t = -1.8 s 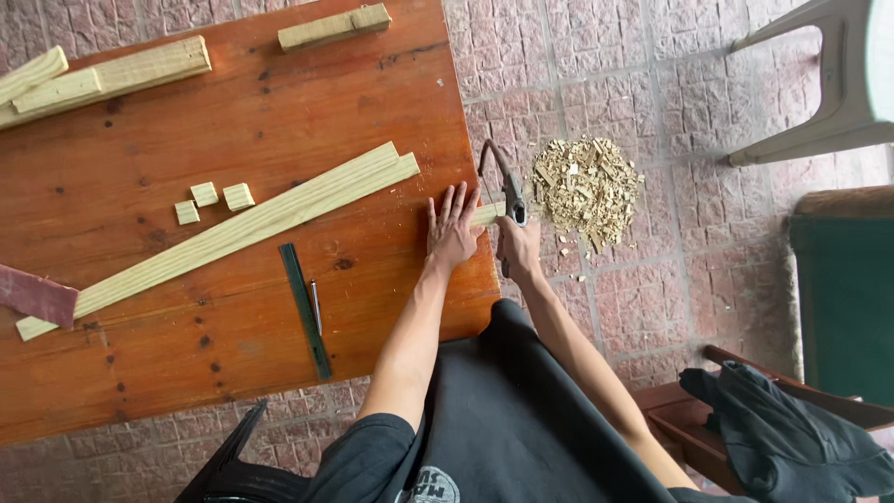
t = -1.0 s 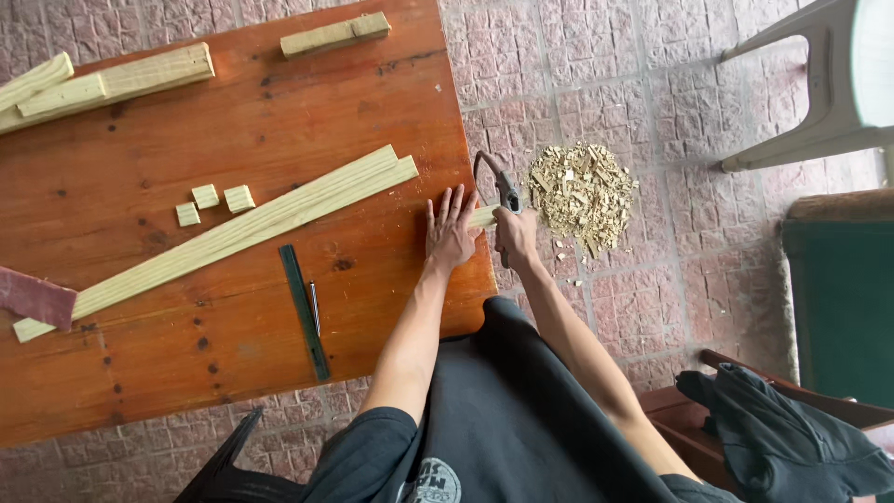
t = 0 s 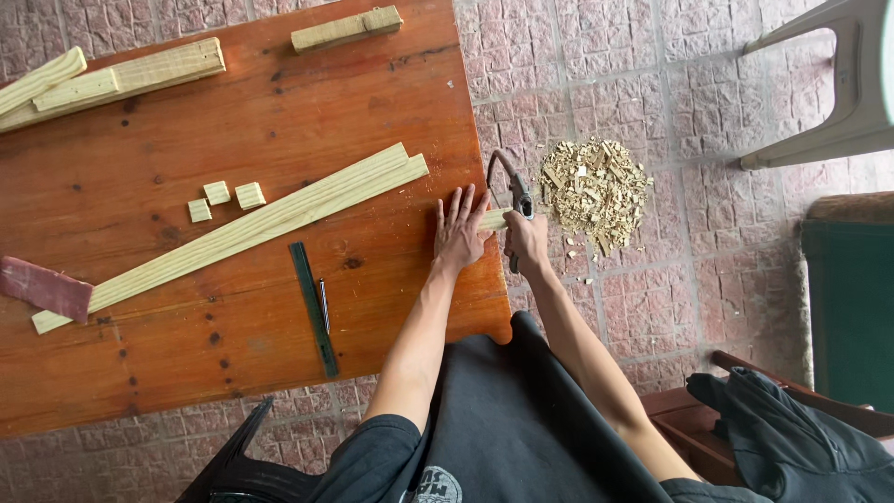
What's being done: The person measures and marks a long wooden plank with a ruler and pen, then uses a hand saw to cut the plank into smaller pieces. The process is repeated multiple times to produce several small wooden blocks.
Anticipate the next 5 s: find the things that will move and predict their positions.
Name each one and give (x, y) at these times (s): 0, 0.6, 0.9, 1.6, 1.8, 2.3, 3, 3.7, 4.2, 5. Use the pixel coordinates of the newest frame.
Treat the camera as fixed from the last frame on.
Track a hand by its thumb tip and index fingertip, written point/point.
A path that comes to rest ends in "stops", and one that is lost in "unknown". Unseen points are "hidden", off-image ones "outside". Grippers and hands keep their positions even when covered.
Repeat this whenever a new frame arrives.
metal hacksaw: (515, 191) (506, 192) (514, 195) (515, 195) (516, 199) (516, 194) (516, 195) (514, 190) (519, 200) (529, 209)
short wooden plank: (483, 221) (460, 226) stops
left hand: (491, 229)/(487, 191) (502, 208)/(506, 210) stops
right hand: (507, 216)/(509, 229) (501, 217)/(503, 230) (507, 217)/(509, 230) (511, 217)/(512, 229) (512, 232)/(514, 245) (511, 217)/(512, 230) (508, 211)/(508, 223) (508, 215)/(509, 226) (515, 231)/(518, 245) (524, 233)/(527, 247)

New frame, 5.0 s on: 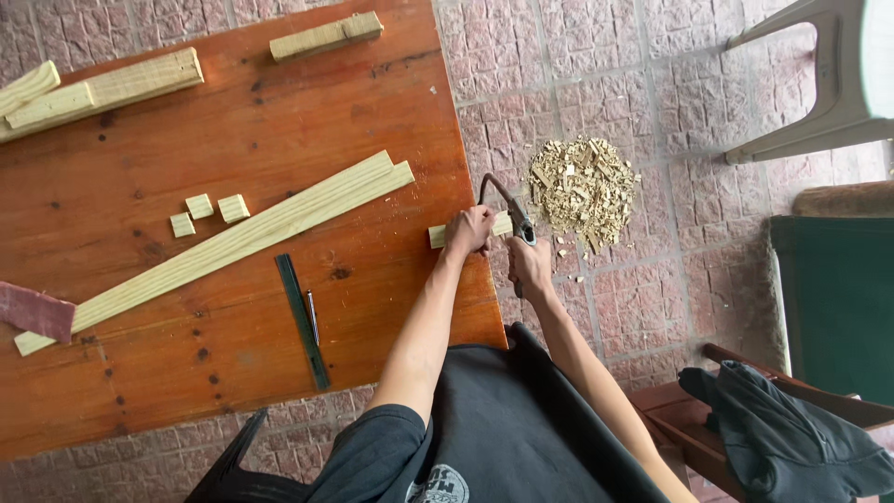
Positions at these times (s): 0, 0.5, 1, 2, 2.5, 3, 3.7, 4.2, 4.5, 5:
metal hacksaw: (515, 215) (525, 210) (478, 221) (444, 235) (439, 243) stops
short wooden plank: (454, 233) (436, 236) (384, 226) stops
small wooden block: (501, 224) (477, 233) (414, 251) (391, 296) (376, 301) (259, 258) (227, 205) (220, 210) stops
left hand: (491, 219)/(493, 223) (470, 226)/(473, 232) (409, 246)/(410, 249) (394, 313)/(386, 285) (375, 317)/(367, 290) (243, 283)/(231, 261) (225, 275)/(238, 269) (224, 270)/(237, 264) (244, 272)/(253, 268) (307, 309)/(283, 303)
right hand: (511, 241)/(514, 254) (524, 255)/(531, 274) (489, 312)/(498, 314) (437, 346)/(448, 329) (408, 325)/(408, 302) (263, 276)/(254, 250) (231, 219)/(217, 194) (224, 225)/(212, 198) (249, 244)/(253, 231) (363, 264)/(367, 235)

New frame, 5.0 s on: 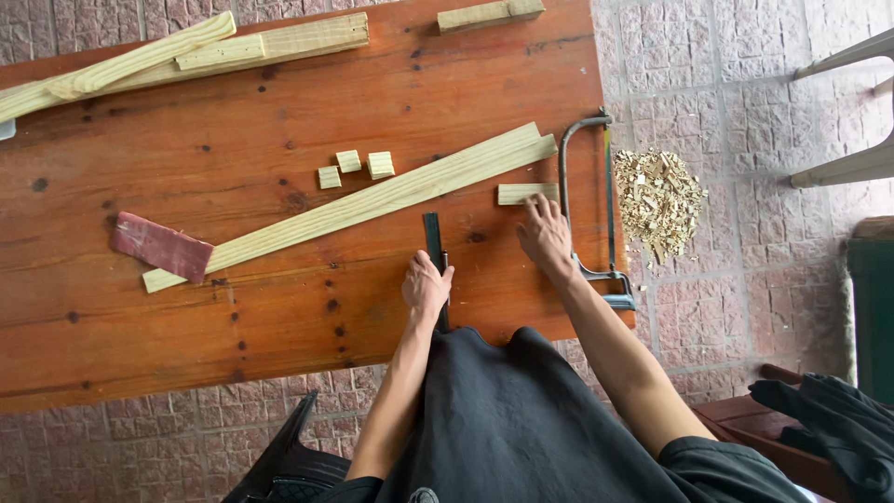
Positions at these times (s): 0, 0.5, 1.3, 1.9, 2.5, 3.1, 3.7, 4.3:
short wooden plank: (528, 194) (503, 241) (503, 241) (503, 241) (503, 241) (506, 238) (484, 253) (449, 259)
metal ruler: (437, 272) (437, 272) (451, 276) (479, 293) (546, 249) (550, 250) (538, 260) (490, 262)
dark pen: (446, 275) (446, 275) (488, 270) (497, 276) (548, 234) (537, 236) (528, 247) (478, 250)
left hand: (453, 268)/(428, 260) (432, 273)/(430, 273) (452, 251)/(442, 199) (435, 245)/(432, 244) (476, 251)/(473, 240) (481, 250)/(485, 229) (470, 262)/(474, 242) (437, 278)/(426, 247)
right hand: (518, 226)/(526, 197) (480, 289)/(481, 270) (483, 282)/(489, 280) (485, 281)/(488, 286) (544, 248)/(553, 249) (533, 247)/(541, 240) (522, 256)/(532, 252) (469, 267)/(476, 249)

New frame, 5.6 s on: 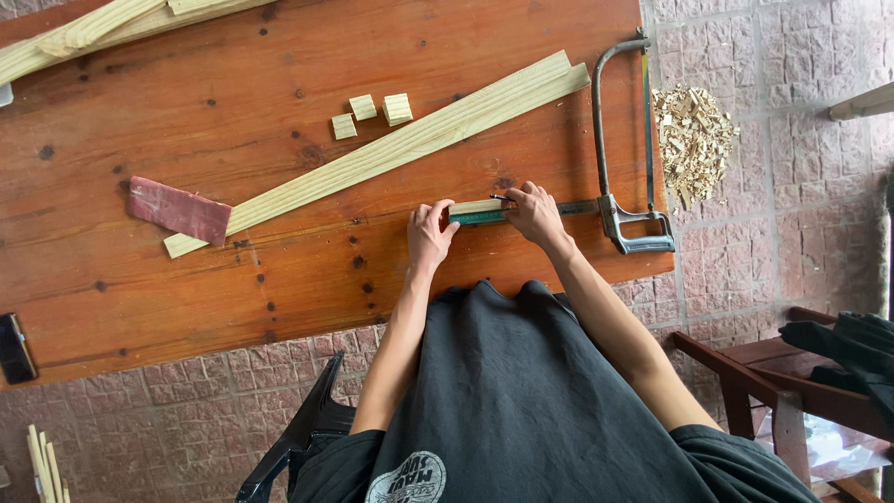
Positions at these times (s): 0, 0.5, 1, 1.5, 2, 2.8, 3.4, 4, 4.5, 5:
dark pen: (507, 198) (506, 198) (509, 180) (506, 198) stops
right hand: (505, 215)/(506, 205) (503, 215)/(505, 204) (495, 183)/(497, 194) (476, 199)/(483, 193) (477, 209)/(484, 202) (476, 201)/(482, 197) stops

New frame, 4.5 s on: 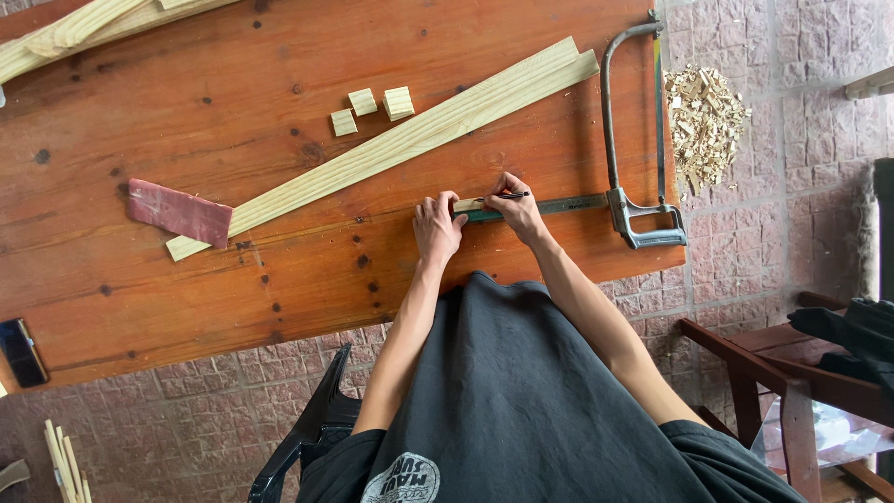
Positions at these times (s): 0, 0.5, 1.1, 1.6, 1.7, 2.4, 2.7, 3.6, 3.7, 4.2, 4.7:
dark pen: (508, 194) (508, 196) (512, 215) (518, 223) (519, 223) (518, 225) (518, 224) (510, 204) stops
right hand: (482, 200)/(489, 195) (483, 199)/(489, 194) (498, 208)/(505, 192) (507, 226)/(522, 207) (507, 227)/(522, 208) (507, 227)/(517, 210) (508, 227)/(517, 210) (487, 212)/(490, 206) (489, 214)/(492, 208) (487, 216)/(488, 212) (486, 217)/(487, 213)

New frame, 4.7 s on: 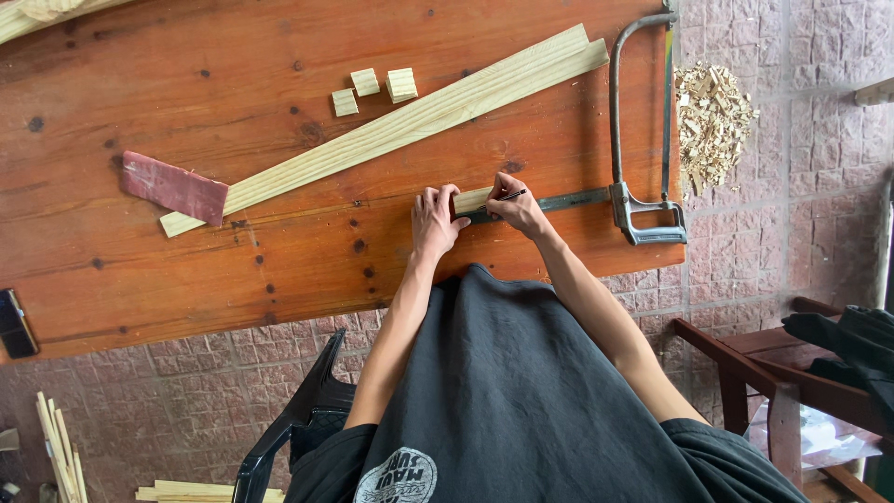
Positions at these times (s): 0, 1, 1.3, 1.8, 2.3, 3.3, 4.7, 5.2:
metal hacksaw: (643, 130) (643, 130) (643, 130) (643, 130) (643, 130) (643, 130) (643, 130) (766, 117)
short wooden plank: (481, 198) (481, 200) (480, 199) (480, 199) (484, 199) (488, 209) (572, 184) (626, 157)
metal ruler: (534, 205) (534, 208) (534, 208) (533, 209) (534, 209) (546, 189) (523, 188) (523, 188)
dark pen: (508, 196) (510, 197) (510, 196) (509, 196) (541, 184) (567, 200) (488, 198) (488, 198)
left hand: (469, 221)/(455, 194) (469, 221)/(456, 194) (469, 221)/(456, 194) (469, 221)/(456, 194) (468, 222)/(455, 195) (463, 223)/(463, 199) (565, 203)/(582, 172) (619, 172)/(634, 148)
right hand: (487, 206)/(488, 202) (489, 205)/(490, 202) (487, 206)/(489, 203) (487, 206)/(489, 203) (510, 181)/(515, 172) (546, 203)/(552, 195) (634, 253)/(637, 225) (758, 171)/(763, 187)

